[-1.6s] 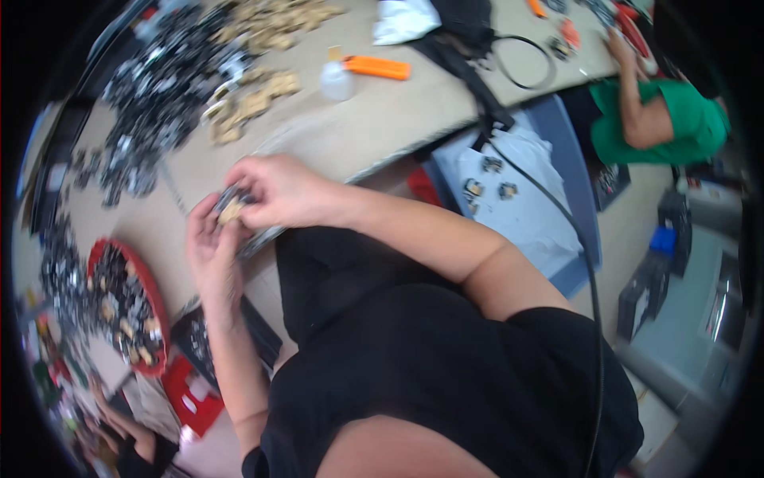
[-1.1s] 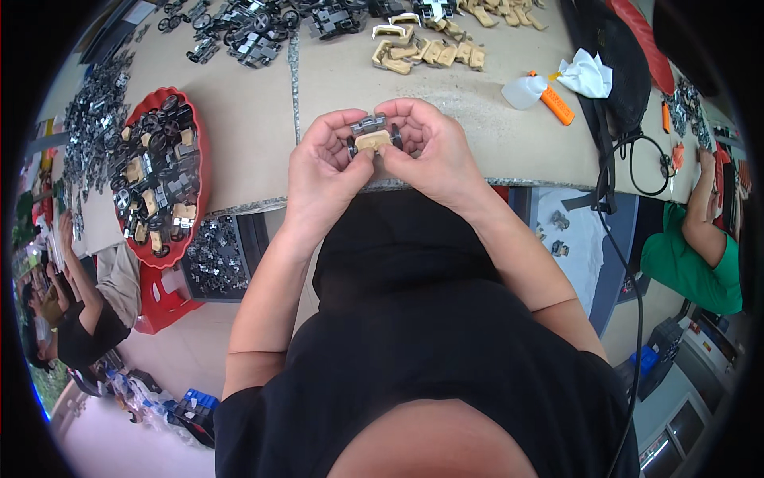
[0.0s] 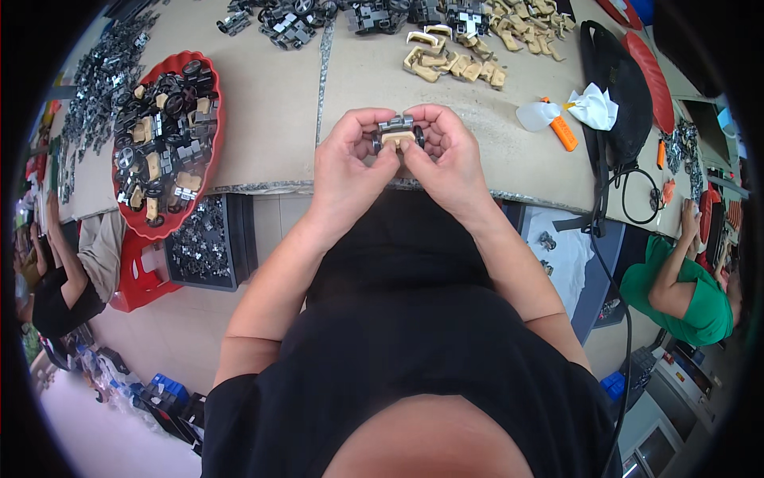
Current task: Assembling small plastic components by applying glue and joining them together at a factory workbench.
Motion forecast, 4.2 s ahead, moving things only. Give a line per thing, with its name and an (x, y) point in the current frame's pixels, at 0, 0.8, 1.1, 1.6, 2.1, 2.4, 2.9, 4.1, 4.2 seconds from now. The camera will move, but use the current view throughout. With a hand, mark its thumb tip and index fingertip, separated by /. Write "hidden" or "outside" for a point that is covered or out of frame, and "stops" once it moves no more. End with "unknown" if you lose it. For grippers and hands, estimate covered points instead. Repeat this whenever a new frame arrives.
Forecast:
left hand: (394, 145)/(390, 115) (392, 144)/(387, 109) (393, 143)/(389, 109) (378, 101)/(400, 126) (384, 109)/(402, 121) (395, 135)/(401, 114) (395, 144)/(401, 117) (400, 146)/(404, 123) (403, 147)/(408, 123)
right hand: (402, 146)/(407, 119) (404, 142)/(406, 116) (405, 142)/(408, 109) (418, 132)/(408, 113) (415, 135)/(411, 113) (410, 139)/(411, 118) (408, 144)/(412, 124) (408, 141)/(418, 130) (411, 142)/(421, 132)

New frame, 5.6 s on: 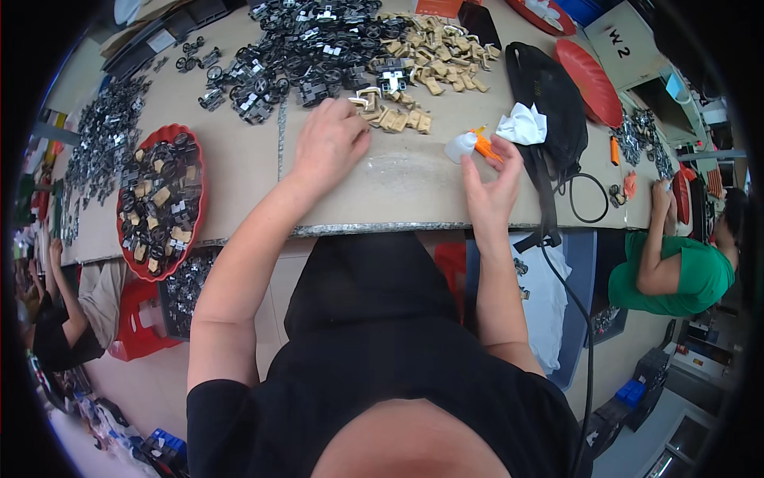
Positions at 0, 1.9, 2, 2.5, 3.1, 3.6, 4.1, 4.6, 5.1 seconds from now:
small glue bottle with yellow nozzle: (462, 147) (413, 157) (413, 157) (413, 159) (415, 162) (416, 163) (466, 142) (464, 150) (464, 150)
tan plastic seat piece: (357, 105) (356, 163) (356, 163) (356, 163) (355, 162) (354, 161) (357, 162) (389, 166) (397, 164)
left hand: (364, 135)/(362, 131) (345, 159)/(355, 154) unknown
right hand: (469, 158)/(496, 142) (413, 157)/(417, 143) (412, 158)/(416, 143) (408, 162)/(417, 146) (405, 164)/(419, 148) (406, 164)/(419, 151) (453, 147)/(470, 130) (452, 167)/(452, 152) (419, 165)/(396, 154)

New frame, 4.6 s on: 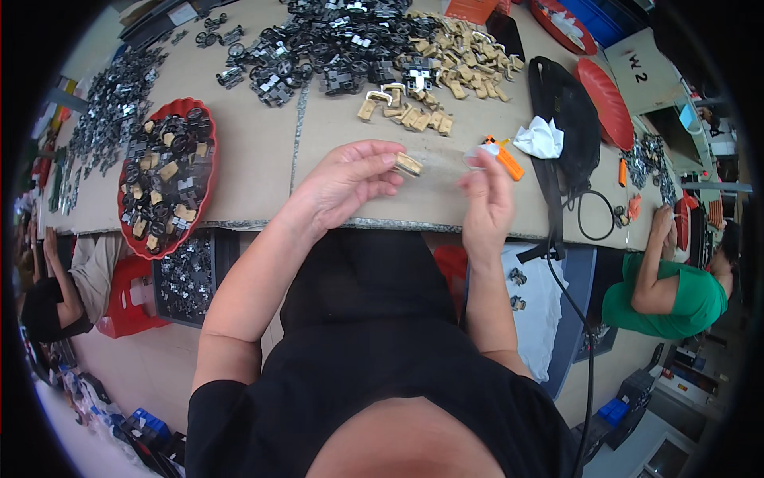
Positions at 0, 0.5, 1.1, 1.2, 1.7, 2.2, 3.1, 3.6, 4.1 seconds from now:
tan plastic seat piece: (408, 164) (418, 163) (418, 165) (411, 159) (388, 160) (387, 172) (376, 170) (367, 172) (366, 171)
black wheeled toy chassis: hidden hidden (335, 106) (340, 146) (362, 161) (367, 172) stops
left hand: (392, 157)/(402, 153) (389, 136)/(394, 131) (315, 115)/(319, 110) (320, 148)/(328, 144) (348, 172)/(361, 145) (356, 174)/(361, 145) (356, 181)/(360, 155) (352, 183)/(357, 156) (350, 184)/(354, 158)
right hand: (468, 171)/(469, 157) (436, 166)/(413, 153) (434, 168)/(416, 152) (424, 162)/(407, 147) (403, 159)/(385, 149) (404, 167)/(381, 158) (386, 177)/(382, 153) (377, 178)/(378, 155) (376, 178)/(377, 156)

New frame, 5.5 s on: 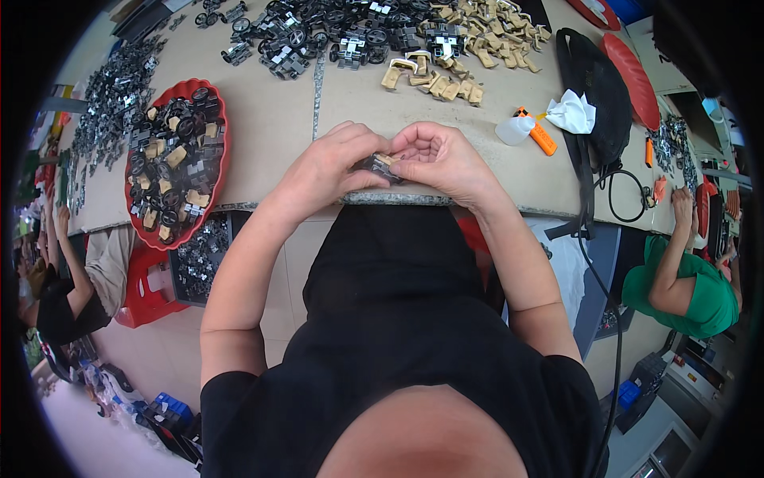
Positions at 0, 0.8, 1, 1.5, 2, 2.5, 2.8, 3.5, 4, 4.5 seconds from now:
tan plastic seat piece: (384, 160) (387, 161) (386, 159) (387, 169) (389, 150) (399, 144) stops
black wheeled toy chassis: (381, 170) (386, 167) (384, 166) (386, 176) (389, 160) (398, 139) stops
left hand: (383, 185)/(385, 153) (387, 183)/(384, 153) (384, 179)/(382, 153) (376, 182)/(380, 163) (364, 167)/(375, 153) (393, 155)/(390, 127) (395, 155)/(390, 131) stops
right hand: (394, 167)/(392, 150) (402, 180)/(397, 155) (401, 180)/(397, 158) (400, 186)/(399, 165) (404, 157)/(399, 135) (405, 151)/(404, 124) (403, 156)/(401, 128) (404, 151)/(403, 126) stops

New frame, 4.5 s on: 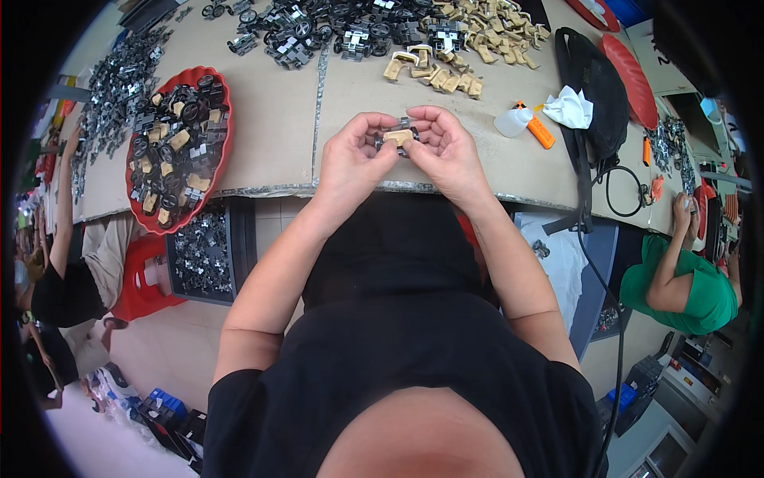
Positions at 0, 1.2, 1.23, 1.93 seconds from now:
left hand: (393, 144)/(392, 125) (385, 115)/(390, 142) (385, 116)/(389, 142) (390, 139)/(392, 123)
right hand: (406, 144)/(408, 114) (403, 154)/(403, 135) (403, 154)/(402, 135) (402, 137)/(403, 119)

